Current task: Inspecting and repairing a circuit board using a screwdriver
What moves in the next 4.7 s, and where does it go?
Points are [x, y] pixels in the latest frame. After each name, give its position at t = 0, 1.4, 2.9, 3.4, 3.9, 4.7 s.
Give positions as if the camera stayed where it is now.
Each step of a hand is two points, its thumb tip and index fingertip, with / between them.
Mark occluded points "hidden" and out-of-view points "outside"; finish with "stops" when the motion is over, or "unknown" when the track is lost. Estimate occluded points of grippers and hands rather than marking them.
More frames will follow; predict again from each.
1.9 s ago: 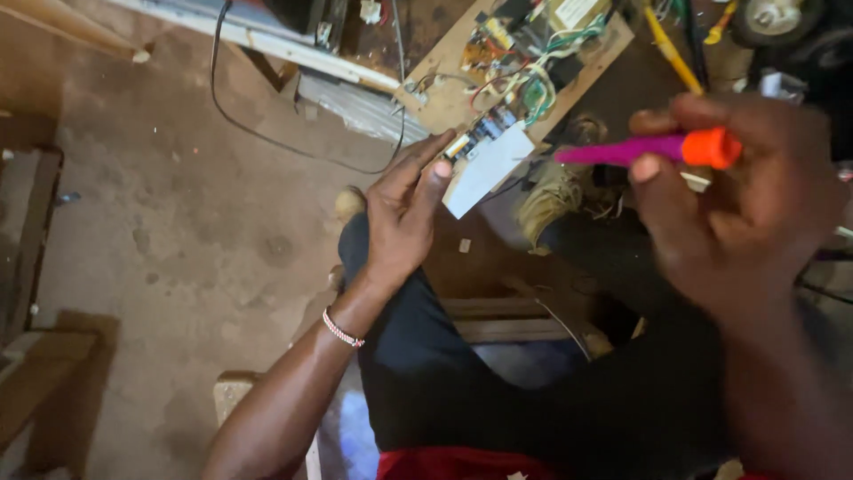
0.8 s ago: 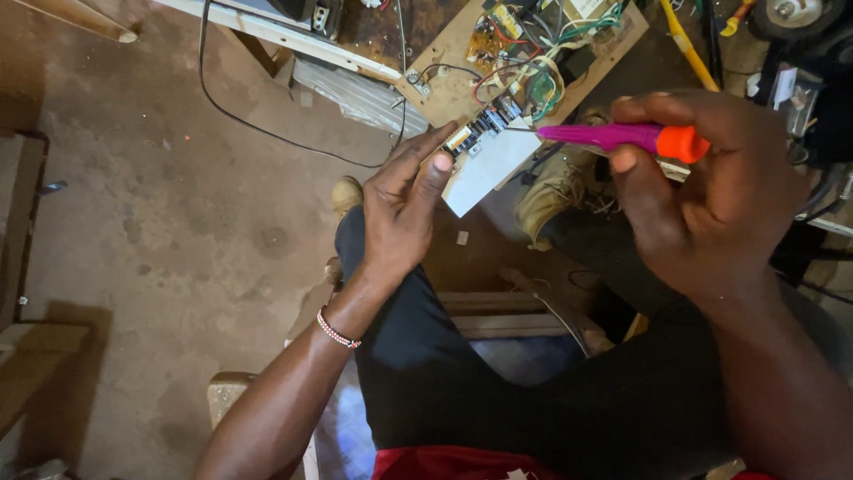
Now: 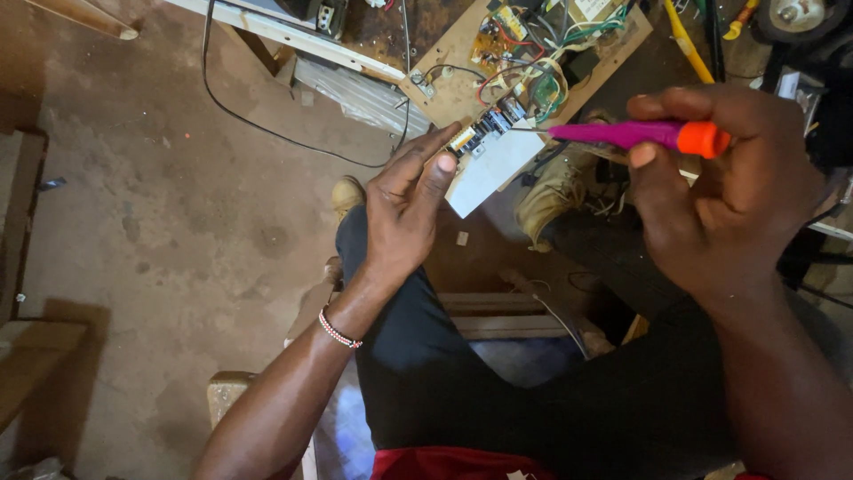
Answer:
purple screwdriver with orange cap: [630, 135] [607, 127] [602, 132] [594, 137] [595, 139] [598, 131]
right hand: [645, 140]/[684, 98] [589, 123]/[622, 97] [576, 143]/[619, 92] [569, 150]/[611, 100] [570, 148]/[603, 99] [575, 151]/[609, 90]

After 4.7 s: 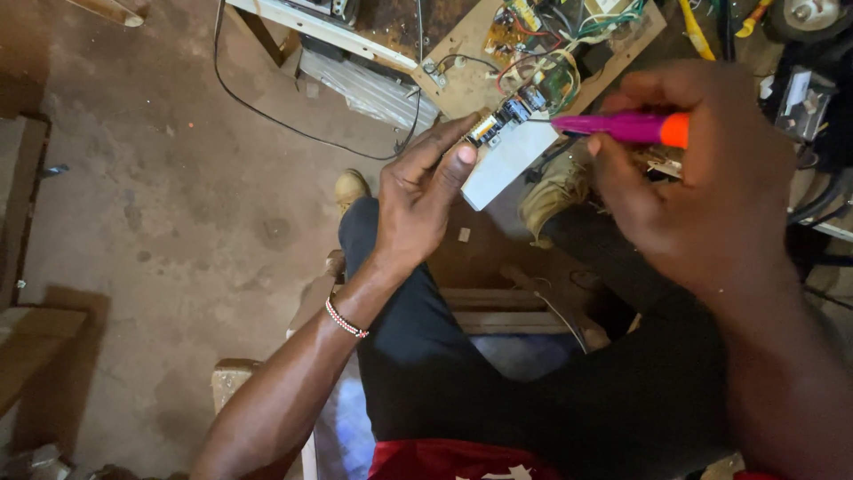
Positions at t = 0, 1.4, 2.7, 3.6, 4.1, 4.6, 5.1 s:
purple screwdriver with orange cap: [617, 125] [614, 127] [581, 7] hidden hidden [743, 154] [630, 264]
green circuit board with metal heatsink: [508, 147] [507, 147] [502, 152] [475, 157] [481, 152] [498, 155] [508, 151]
left hand: [468, 154]/[477, 118] [470, 155]/[478, 120] [466, 157]/[471, 125] [451, 159]/[461, 135] [459, 158]/[459, 126] [462, 156]/[470, 126] [468, 157]/[477, 125]
right hand: [592, 145]/[630, 84] [587, 137]/[641, 74] [549, 32]/[551, 37] outside unknown

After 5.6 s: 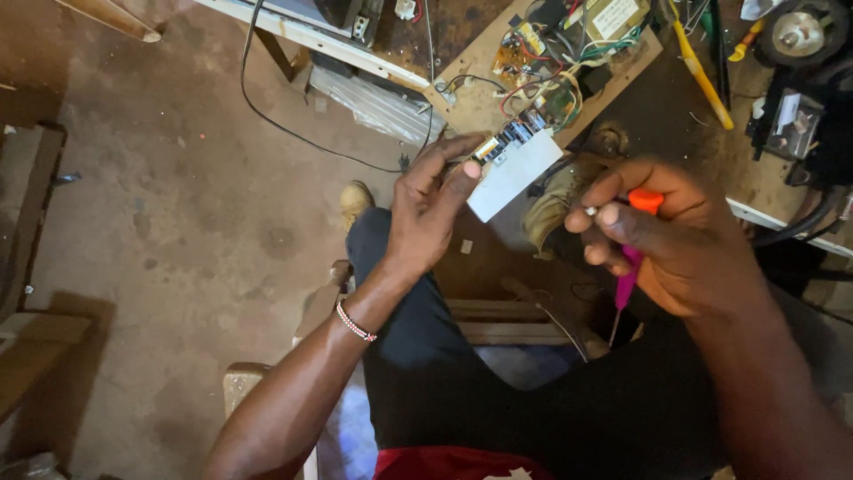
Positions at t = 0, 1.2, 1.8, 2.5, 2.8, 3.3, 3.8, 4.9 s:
purple screwdriver with orange cap: [629, 267] [624, 272] [588, 249] [579, 245] [579, 246] [563, 201] [559, 203] [535, 215]
small silver screw: [590, 211] [585, 221] [538, 193] [530, 189] [535, 194] [515, 193] [508, 192] [506, 200]
left hand: [475, 166]/[484, 140] [475, 165]/[484, 138] [477, 170]/[486, 144] [489, 177]/[480, 135] [486, 176]/[481, 138] [500, 192]/[480, 136] stops
right hand: [602, 215]/[601, 203] [596, 225]/[597, 214] [541, 199]/[537, 185] [533, 196]/[529, 179] [540, 197]/[531, 185] [522, 193]/[511, 189] [513, 196]/[508, 185] [520, 201]/[509, 190]

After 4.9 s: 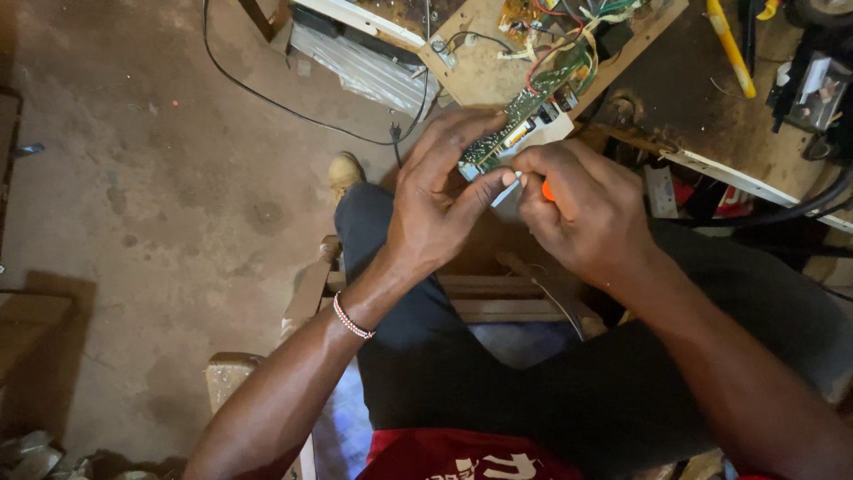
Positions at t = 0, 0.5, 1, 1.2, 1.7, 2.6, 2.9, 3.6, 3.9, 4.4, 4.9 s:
purple screwdriver with orange cap: [549, 192] [563, 192] [566, 196] [575, 189] [576, 190] [591, 157] [588, 158] [588, 157] [604, 147] [687, 91] [748, 133]
green circuit board with metal heatsink: [522, 137] [522, 135] [521, 137] [523, 136] [520, 134] [513, 119] [509, 117] [508, 121] [508, 121] [522, 126] [509, 125]
small silver screw: [517, 175] [512, 169] [511, 176] [520, 166] [518, 169] [552, 130] [549, 131] [550, 131] hidden hidden hidden
left hand: [510, 171]/[501, 120] [502, 167]/[502, 119] [503, 165]/[500, 119] [500, 162]/[501, 117] [494, 156]/[495, 104] [466, 138]/[462, 79] [467, 138]/[454, 77] [468, 136]/[466, 90] [471, 142]/[461, 88] [484, 150]/[463, 93] [484, 149]/[456, 93]
right hand: [533, 176]/[520, 164] [524, 172]/[510, 163] [517, 176]/[513, 171] [530, 167]/[525, 162] [523, 169]/[525, 166] [552, 139]/[562, 127] [550, 143]/[561, 127] [549, 139]/[559, 126] [569, 124]/[574, 119] [661, 79]/[658, 64] [844, 126]/[790, 109]

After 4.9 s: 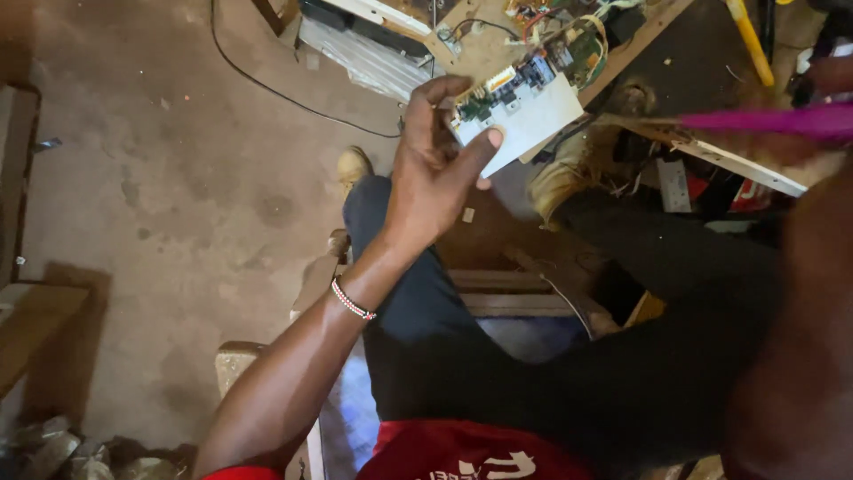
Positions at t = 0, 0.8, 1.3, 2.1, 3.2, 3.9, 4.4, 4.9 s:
purple screwdriver with orange cap: [766, 121] [678, 98] [663, 87] [705, 64] [686, 96] [685, 108] [682, 120] [696, 111]
left hand: [491, 137]/[464, 80] [488, 133]/[477, 85] [487, 136]/[476, 94] [501, 149]/[482, 89] [498, 157]/[491, 88] [499, 156]/[499, 90] stops
right hand: outside/[811, 95] [702, 73]/[739, 89] [668, 64]/[716, 55] [677, 65]/[718, 23] [653, 97]/[721, 61] [652, 107]/[732, 72] [649, 112]/[715, 87] [649, 110]/[735, 76]

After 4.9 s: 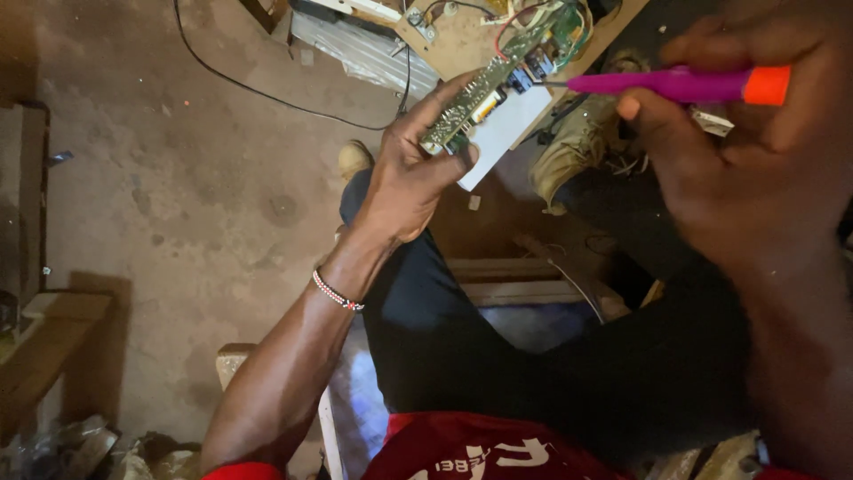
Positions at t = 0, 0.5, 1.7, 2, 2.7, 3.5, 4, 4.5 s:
purple screwdriver with orange cap: [666, 85] [652, 85] [747, 144] outside [786, 3] [710, 16] stops
green circuit board with metal heatsink: [494, 113] [492, 109] [488, 108] [493, 106] [503, 83] [531, 95] [544, 100] [549, 100]
left hand: [479, 142]/[471, 75] [478, 146]/[473, 73] [468, 140]/[464, 73] [472, 143]/[472, 70] [491, 183]/[477, 62] [499, 182]/[465, 67] [509, 181]/[476, 73] [476, 188]/[475, 78]
right hand: [624, 86]/[712, 42] [620, 71]/[693, 51] [771, 82]/[735, 112] [790, 19]/[775, 41] unknown

